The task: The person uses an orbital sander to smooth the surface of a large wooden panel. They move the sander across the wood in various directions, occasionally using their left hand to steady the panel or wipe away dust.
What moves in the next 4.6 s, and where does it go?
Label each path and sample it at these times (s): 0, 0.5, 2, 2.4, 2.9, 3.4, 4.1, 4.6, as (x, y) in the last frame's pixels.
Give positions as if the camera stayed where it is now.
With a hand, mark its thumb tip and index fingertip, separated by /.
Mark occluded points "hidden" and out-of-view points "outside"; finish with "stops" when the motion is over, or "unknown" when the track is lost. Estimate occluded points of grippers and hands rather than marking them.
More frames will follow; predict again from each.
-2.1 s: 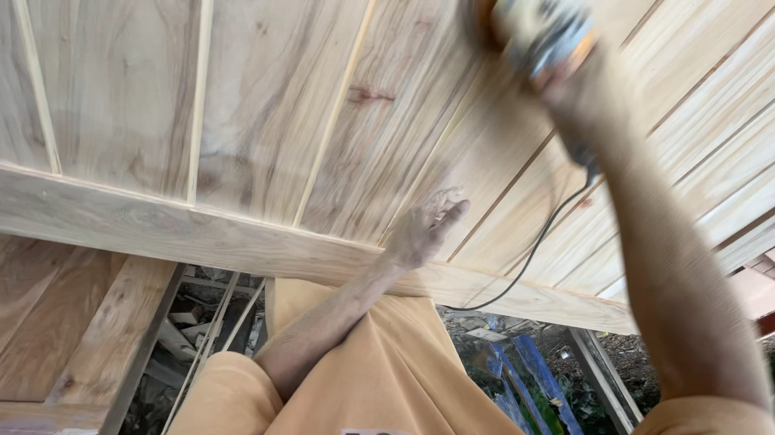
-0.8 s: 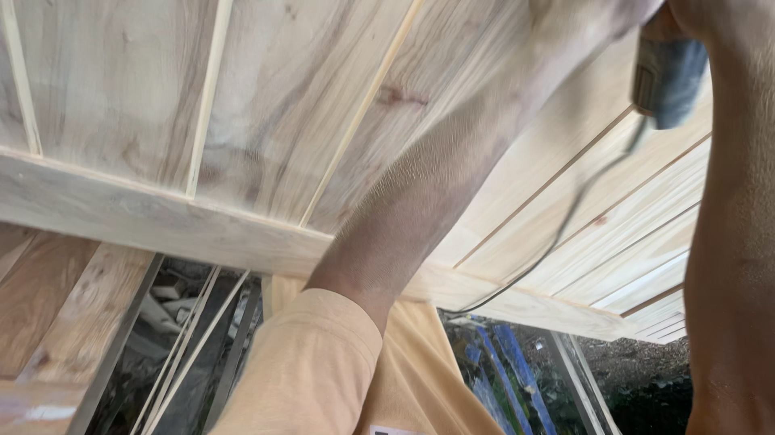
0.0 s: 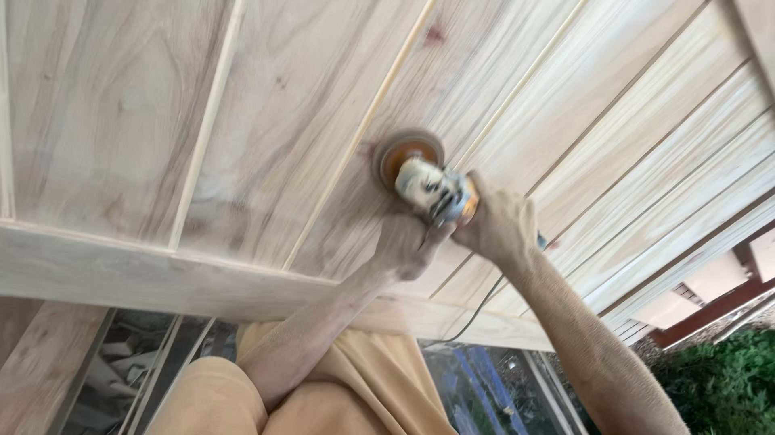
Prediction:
orange corded disc sander: (451, 197) (567, 65) (454, 118) (293, 295) (389, 310) (511, 183) outside outside
left hand: (450, 230)/(442, 234) (571, 1)/(533, 46) (452, 145)/(430, 134) (286, 320)/(284, 283) (383, 366)/(359, 349) (399, 293)/(420, 245) (624, 50)/outside outside
right hand: (454, 224)/(468, 185) (527, 10)/(555, 9) (434, 143)/(457, 114) (290, 319)/(305, 264) (370, 332)/(391, 292) (491, 221)/(518, 167) outside outside

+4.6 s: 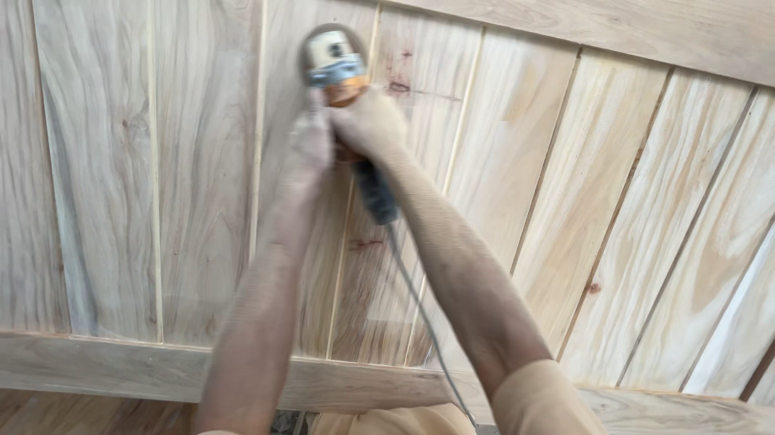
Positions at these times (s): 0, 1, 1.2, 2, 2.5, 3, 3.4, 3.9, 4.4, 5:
orange corded disc sander: (348, 99) (337, 121) (287, 117) (530, 83) (313, 40) (503, 75) (479, 83) (298, 176) (356, 101) (359, 218)
left hand: (322, 87)/(328, 115) (318, 115)/(318, 99) (250, 74)/(284, 99) (529, 28)/(500, 82) outside/(314, 7) outside/(479, 26) (476, 18)/(436, 50) (249, 141)/(283, 125) (339, 160)/(349, 155) (227, 280)/(235, 266)
right hand: (330, 108)/(354, 109) (322, 143)/(344, 124) (298, 169)/(304, 155) (505, 134)/(503, 134) (313, 96)/(321, 99) (492, 127)/(485, 128) (464, 132)/(457, 133) (299, 213)/(317, 173) (369, 131)/(386, 94) (360, 253)/(373, 216)

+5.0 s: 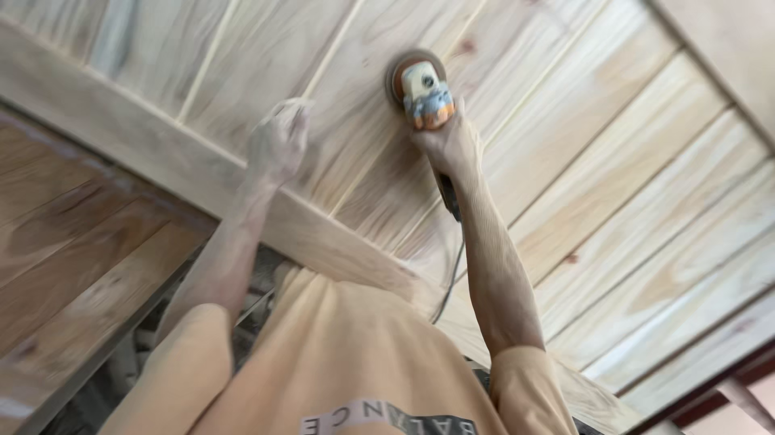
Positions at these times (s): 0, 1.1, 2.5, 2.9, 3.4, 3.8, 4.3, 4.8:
orange corded disc sander: (431, 114) (437, 254) (541, 196) (677, 76) (756, 126) (672, 27) outside (686, 14)
left hand: (302, 109)/(306, 104) (386, 169)/(380, 136) (468, 158)/(468, 123) (488, 140)/(486, 101) (488, 132)/(485, 94) (492, 130)/(490, 90) (491, 120)/(488, 81) (490, 119)/(493, 75)
right hand: (419, 145)/(442, 119) (430, 268)/(451, 240) (532, 213)/(560, 192) (648, 92)/(670, 95) (716, 131)/(739, 142) (645, 48)/(666, 59) (740, 125)/(763, 141) (656, 34)/(680, 48)

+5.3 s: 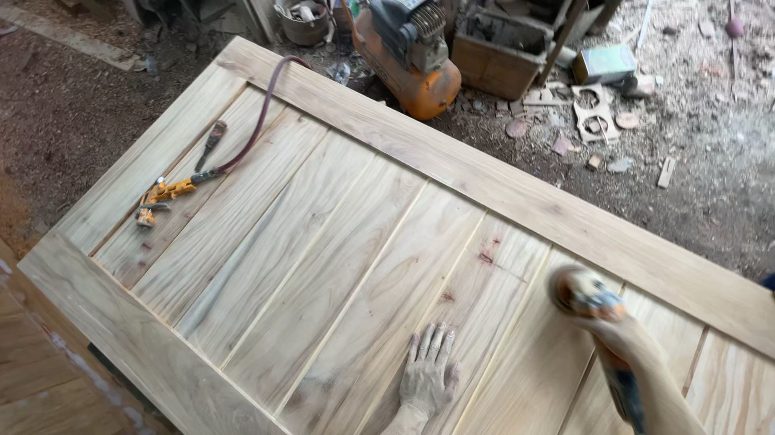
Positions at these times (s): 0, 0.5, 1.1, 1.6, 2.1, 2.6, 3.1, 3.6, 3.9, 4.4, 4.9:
orange corded disc sander: (597, 312) (539, 314) (593, 340) (630, 348) (534, 276) (694, 368) (632, 328) (504, 224) (619, 321) outside (647, 401)
left hand: (455, 365)/(448, 327) (476, 332)/(467, 315) (596, 311)/(587, 314) (601, 291)/(574, 303) (529, 234)/(515, 257) (681, 323)/(653, 364) (626, 278)/(601, 314) (492, 186)/(504, 205) (609, 275)/(597, 304) outside (643, 407)/(635, 411)
right hand: (548, 327)/(575, 340) (520, 317)/(538, 334) (546, 327)/(533, 332) (590, 332)/(580, 338) (533, 295)/(529, 301) (685, 392)/(669, 392) (621, 342)/(616, 350) (504, 249)/(503, 260) (613, 343)/(611, 348) outside (626, 417)/(644, 391)

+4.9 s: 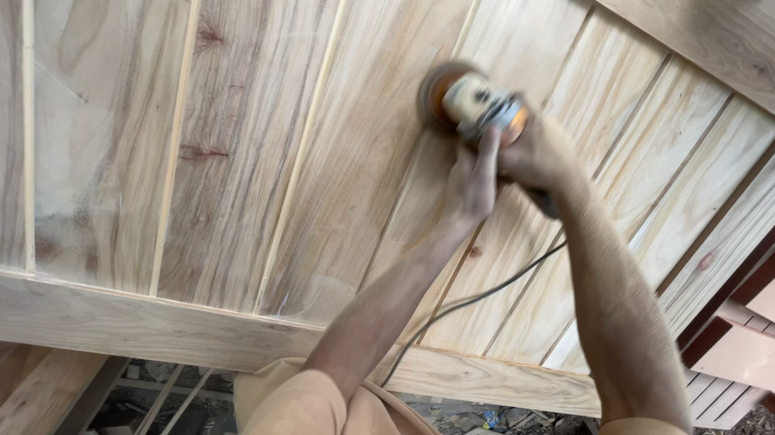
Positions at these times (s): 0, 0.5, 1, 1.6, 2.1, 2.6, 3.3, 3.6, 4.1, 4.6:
orange corded disc sander: (500, 122) (481, 210) (424, 269) (426, 310) (542, 86) (434, 275) (523, 127) (560, 116) (408, 325) (498, 145)
left hand: (493, 134)/(490, 132) (479, 246)/(471, 236) (426, 301)/(423, 306) (427, 344)/(417, 349) (326, 192)/(300, 153) (312, 178)/(293, 148) (314, 181)/(300, 147) (312, 178)/(296, 143) (308, 181)/(291, 150) (311, 178)/(295, 145)
right hand: (474, 151)/(500, 109) (472, 232)/(475, 204) (421, 298)/(428, 257) (432, 329)/(439, 292) (508, 111)/(534, 90) (439, 299)/(453, 260) (499, 157)/(529, 121) (511, 106)/(550, 78) (427, 338)/(428, 303) (478, 175)/(505, 133)

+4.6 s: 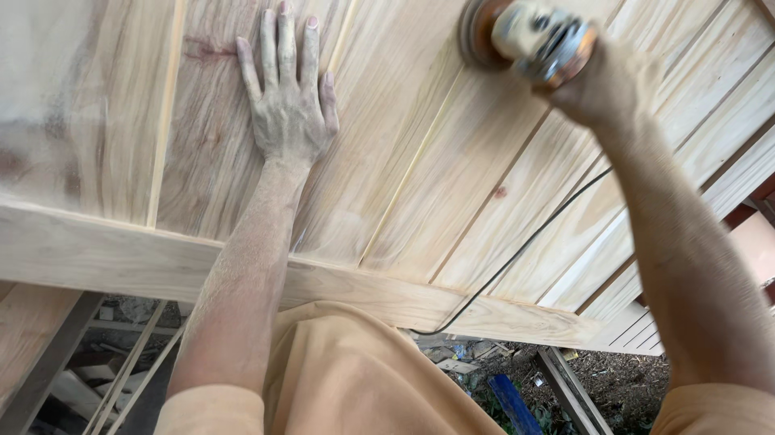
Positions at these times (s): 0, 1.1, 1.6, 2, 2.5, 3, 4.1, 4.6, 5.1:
orange corded disc sander: (562, 54) (419, 242) (411, 270) (334, 265) (291, 276) (417, 271) (364, 273) (422, 267) (349, 261)
left hand: (328, 75)/(309, 24) (409, 258)/(397, 249) (399, 281)/(381, 267) (319, 281)/(316, 264) (272, 297)/(272, 257) (410, 283)/(391, 269) (357, 290)/(345, 270) (425, 281)/(398, 272) (344, 279)/(339, 256)
right hand: (528, 92)/(574, 39) (401, 268)/(428, 219) (380, 285)/(404, 249) (309, 292)/(338, 244) (279, 294)/(304, 239) (400, 286)/(421, 255) (353, 299)/(375, 259) (404, 285)/(426, 262) (331, 290)/(360, 254)

